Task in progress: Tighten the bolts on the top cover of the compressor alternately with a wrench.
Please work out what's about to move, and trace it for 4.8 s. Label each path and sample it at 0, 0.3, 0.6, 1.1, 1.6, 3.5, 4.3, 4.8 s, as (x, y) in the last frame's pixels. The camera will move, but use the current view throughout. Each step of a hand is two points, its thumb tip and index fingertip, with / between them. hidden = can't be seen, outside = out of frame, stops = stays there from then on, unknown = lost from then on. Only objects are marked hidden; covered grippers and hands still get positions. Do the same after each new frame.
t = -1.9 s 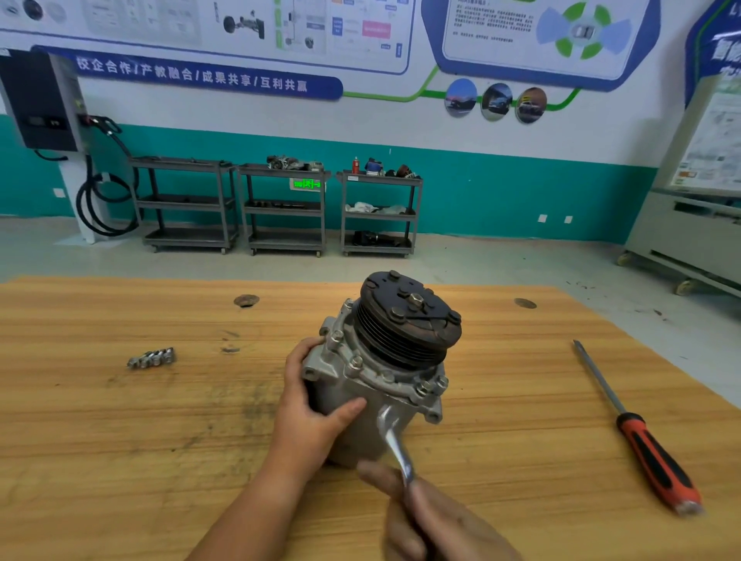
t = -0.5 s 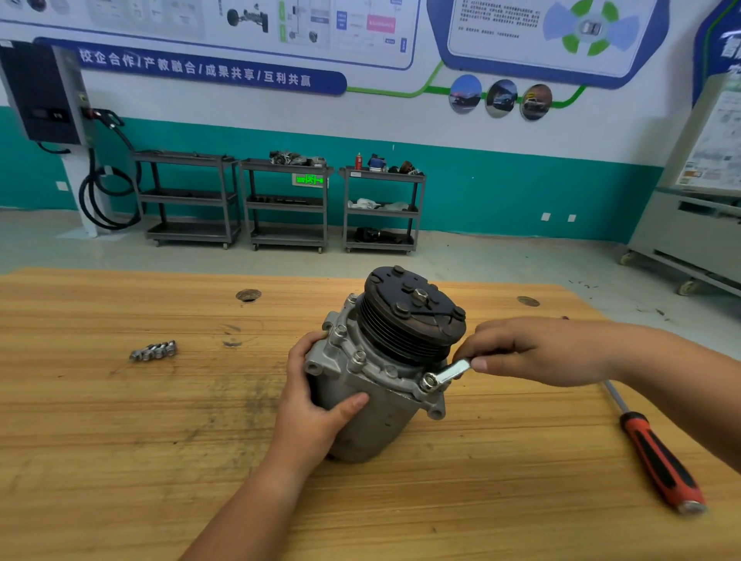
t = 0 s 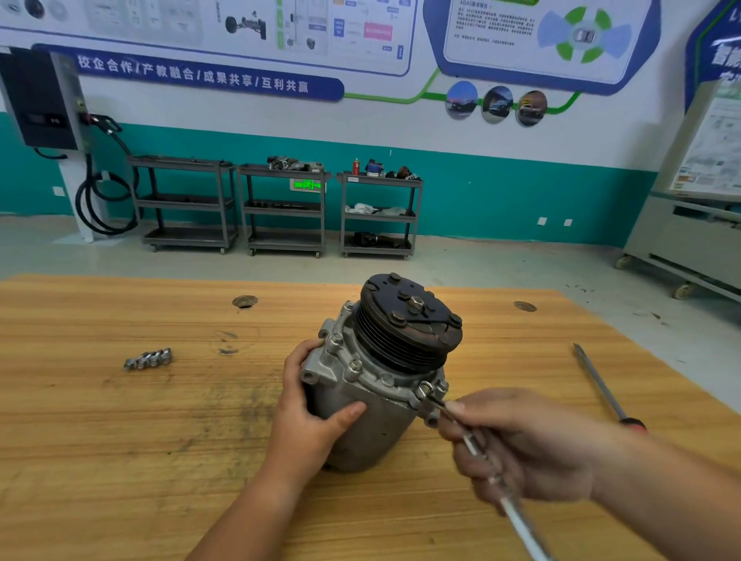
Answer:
silver offset ring wrench: (483, 460) (312, 375) (340, 453) (544, 405) (497, 354) (501, 525) (525, 402) (344, 389)
left hand: (366, 409)/(323, 339) (354, 385)/(334, 349) (368, 401)/(328, 341) (365, 411)/(326, 342) (366, 412)/(327, 342) (365, 413)/(325, 340) (366, 402)/(313, 329) (387, 400)/(327, 333)
right hand: (435, 407)/(450, 441) (393, 355)/(362, 354) (365, 407)/(360, 401) (517, 402)/(492, 414) (463, 369)/(454, 382) (458, 490)/(455, 520) (459, 384)/(460, 416) (408, 358)/(377, 363)

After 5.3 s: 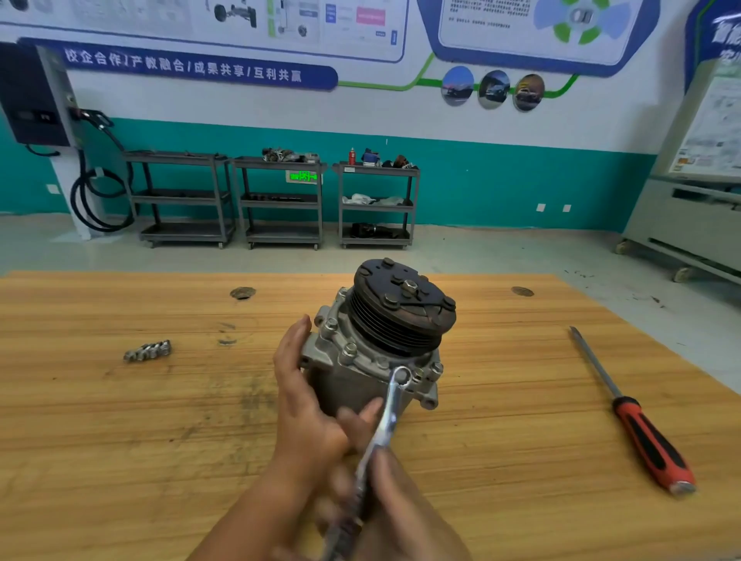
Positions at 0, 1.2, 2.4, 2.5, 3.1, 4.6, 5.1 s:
silver offset ring wrench: (366, 477) (527, 440) (397, 478) (385, 482) (507, 336) (330, 304) (471, 497)
left hand: (375, 390)/(308, 318) (373, 409)/(320, 330) unknown
right hand: (348, 465)/(312, 442) (452, 379)/(501, 412) unknown

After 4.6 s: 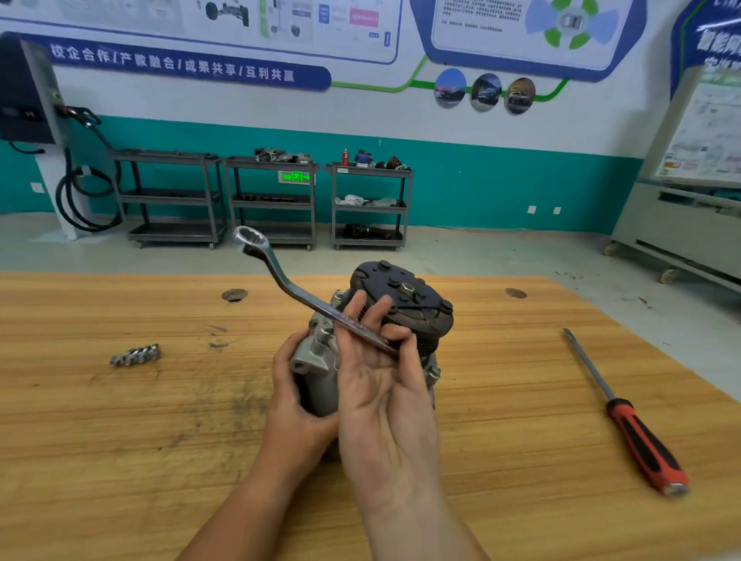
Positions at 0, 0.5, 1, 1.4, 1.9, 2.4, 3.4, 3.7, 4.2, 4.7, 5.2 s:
silver offset ring wrench: (326, 309) (471, 506) (490, 343) (479, 348) (481, 459) (359, 442) (497, 348) (509, 365) (390, 470) (393, 473) (520, 374)
left hand: (371, 399)/(319, 333) (364, 417)/(313, 334) (367, 413)/(314, 329) (368, 412)/(314, 330) (370, 413)/(314, 331) (374, 414)/(317, 328) (366, 419)/(314, 331) (371, 428)/(313, 330) stops
right hand: (396, 330)/(388, 330) (432, 487)/(452, 527) (455, 356)/(456, 375) (451, 362)/(441, 376) (420, 393)/(464, 424) (422, 432)/(393, 407) (452, 364)/(463, 378) (445, 369)/(474, 383) (407, 346)/(407, 397) (404, 440)/(382, 420) (484, 382)/(459, 383)

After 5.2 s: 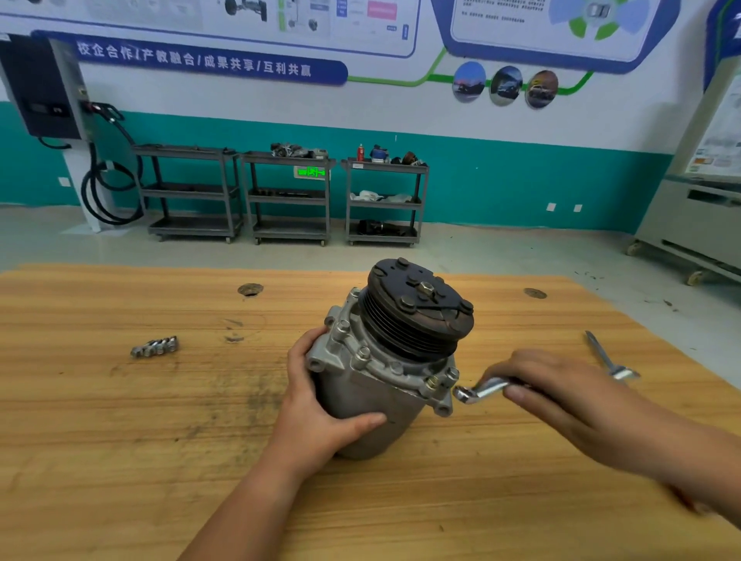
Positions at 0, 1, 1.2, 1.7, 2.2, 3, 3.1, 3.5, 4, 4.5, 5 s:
silver offset ring wrench: (544, 379) (502, 351) (552, 435) (449, 460) (331, 489) (531, 354) (528, 343) (514, 342) (507, 347) (530, 364) (560, 363)
left hand: (387, 427)/(329, 328) (386, 424)/(329, 326) (387, 425)/(328, 326) (391, 423)/(331, 327) (378, 415)/(335, 336) (388, 430)/(328, 332) (390, 429)/(329, 332) (387, 425)/(330, 334) (395, 429)/(335, 330) (390, 429)/(333, 331) (395, 422)/(332, 334)
right hand: (506, 387)/(479, 386) (460, 367)/(455, 378) (455, 385)/(488, 420) unknown

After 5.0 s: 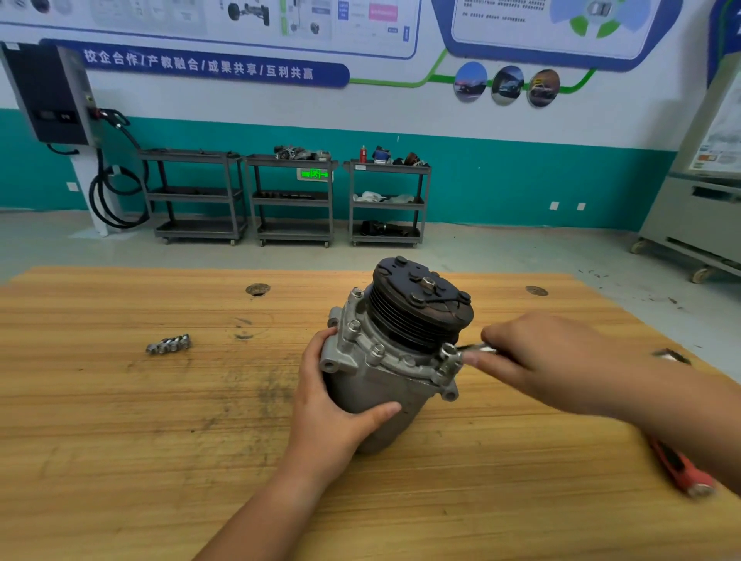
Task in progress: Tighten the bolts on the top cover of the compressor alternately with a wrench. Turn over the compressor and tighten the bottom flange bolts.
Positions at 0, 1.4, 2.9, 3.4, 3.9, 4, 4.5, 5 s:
gray compressor with black pulley: (395, 353) (400, 357) hidden hidden (381, 379) (375, 360) (388, 341) (393, 347)
silver offset ring wrench: (556, 353) (508, 456) (538, 404) stops
left hand: (400, 412)/(339, 329) (365, 334)/(370, 327) unknown
right hand: (458, 356)/(501, 371) (406, 360)/(425, 370) (328, 182)/(320, 169) unknown

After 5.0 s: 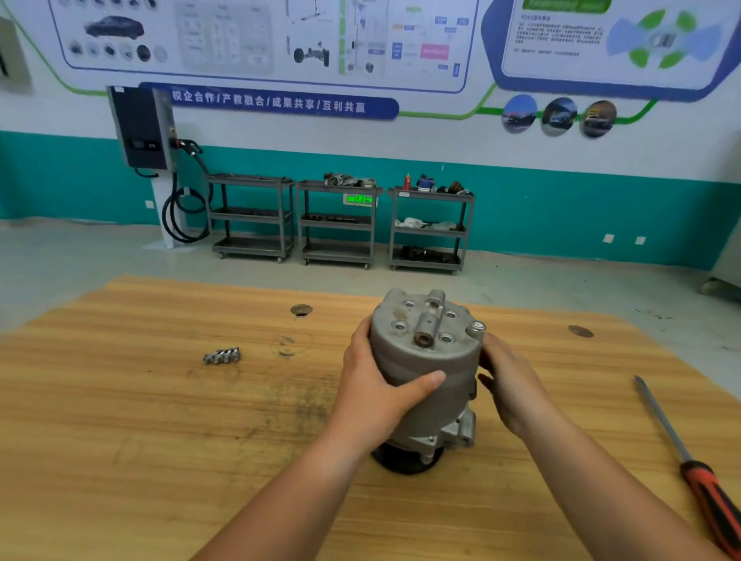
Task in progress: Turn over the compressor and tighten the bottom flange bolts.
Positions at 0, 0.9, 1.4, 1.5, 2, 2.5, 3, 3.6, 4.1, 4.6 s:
silver flange bolt: (210, 359) (210, 359) (213, 366) (214, 368) (257, 366) hidden hidden (399, 285) (417, 313) (423, 313)
silver flange bolt: (219, 357) (219, 357) (221, 363) (223, 365) (263, 359) (413, 286) (426, 293) stops
silver flange bolt: (228, 355) (228, 355) (228, 362) (233, 365) (351, 377) (465, 301) (466, 306) stops
silver flange bolt: (236, 354) (236, 354) (264, 361) (273, 363) (362, 386) (481, 308) (479, 311) (478, 318) (477, 322) (476, 328)
left hand: (449, 381)/(384, 306) (212, 363)/(218, 338) (220, 375)/(226, 365) (221, 380)/(224, 373) (251, 364)/(257, 365) (410, 264)/(409, 281) (438, 274)/(426, 286) (399, 262)/(398, 277) (427, 311)/(437, 317) (432, 305)/(453, 273)
right hand: (473, 326)/(453, 324) (240, 368)/(244, 350) (236, 357)/(243, 349) (248, 367)/(251, 360) (329, 411)/(328, 404) (465, 289)/(473, 298) (459, 294)/(469, 300) (469, 292)/(471, 296) (463, 294)/(475, 299) (473, 305)/(469, 316)

